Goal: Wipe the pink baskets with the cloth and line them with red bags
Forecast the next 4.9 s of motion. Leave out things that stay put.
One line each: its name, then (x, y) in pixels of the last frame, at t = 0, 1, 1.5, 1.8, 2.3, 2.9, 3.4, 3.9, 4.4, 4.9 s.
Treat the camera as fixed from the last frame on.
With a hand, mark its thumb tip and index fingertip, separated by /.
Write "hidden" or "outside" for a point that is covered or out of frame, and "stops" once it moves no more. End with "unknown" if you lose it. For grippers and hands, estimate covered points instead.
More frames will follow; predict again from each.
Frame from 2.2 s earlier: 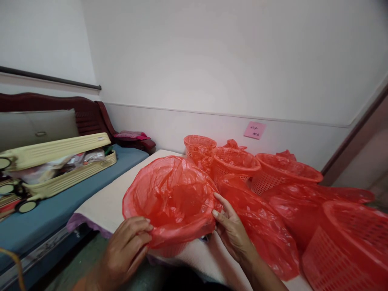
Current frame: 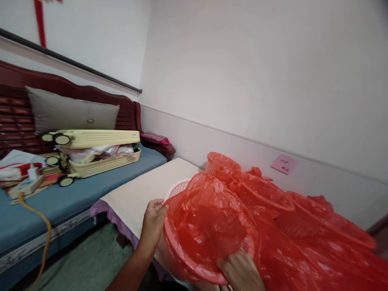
pink plastic mesh basket: (206, 234) (217, 243) (211, 230) (213, 231) stops
red plastic bag: (210, 224) (219, 233) (213, 222) (214, 222) stops

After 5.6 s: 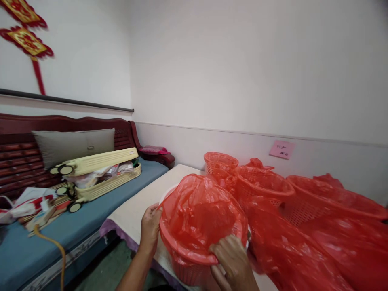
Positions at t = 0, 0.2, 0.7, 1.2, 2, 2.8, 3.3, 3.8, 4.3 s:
pink plastic mesh basket: (202, 228) (202, 230) (203, 228) (203, 228) (211, 232) (220, 237) (220, 235) stops
red plastic bag: (203, 217) (203, 218) (204, 216) (204, 216) (214, 219) (223, 226) (223, 222) (220, 221) (219, 221)
left hand: (163, 205)/(161, 205) (163, 206)/(160, 205) (163, 205)/(161, 204) (162, 205)/(161, 204) (174, 214)/(171, 214) (184, 218)/(180, 219) (183, 217)/(181, 218) (178, 217)/(180, 222) (177, 218)/(182, 221)
right hand: (217, 257)/(211, 256) (217, 258)/(211, 258) (217, 256)/(211, 256) (221, 263)/(208, 249) (239, 258)/(232, 262) (246, 284)/(234, 257) (220, 263)/(212, 262) (215, 267)/(211, 259) (217, 267)/(211, 260)

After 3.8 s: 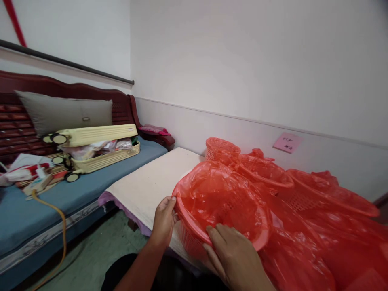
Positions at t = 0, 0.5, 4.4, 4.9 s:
pink plastic mesh basket: (217, 215) (216, 214) (203, 234) (205, 224)
red plastic bag: (220, 205) (219, 204) (204, 227) (206, 215)
left hand: (177, 197)/(178, 201) (176, 197)/(180, 200) (172, 181)/(168, 188) (168, 194)/(168, 195)

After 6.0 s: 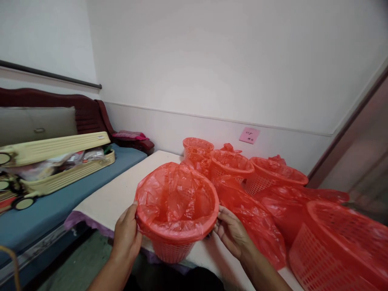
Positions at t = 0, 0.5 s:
right hand: (214, 210)/(213, 207) (229, 209)/(227, 204)

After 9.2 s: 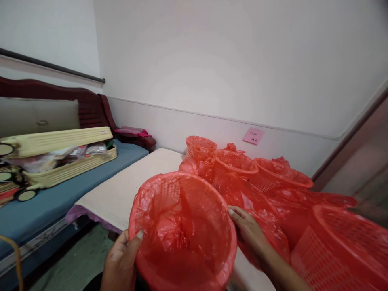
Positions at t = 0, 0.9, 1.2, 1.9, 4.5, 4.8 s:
pink plastic mesh basket: (182, 233) (180, 218) (179, 211) (182, 210) (206, 230) (205, 230)
red plastic bag: (181, 228) (180, 207) (178, 200) (181, 200) (214, 229) (210, 230)
left hand: (147, 230)/(143, 231) (150, 207)/(145, 211) (149, 203)/(143, 207) (151, 206)/(148, 207) (179, 220)/(171, 228) (171, 226)/(167, 232)
right hand: (226, 208)/(221, 210) (222, 203)/(220, 203) (221, 209)/(219, 202) (225, 217)/(221, 217) (241, 235)/(240, 233) (241, 235)/(239, 232)

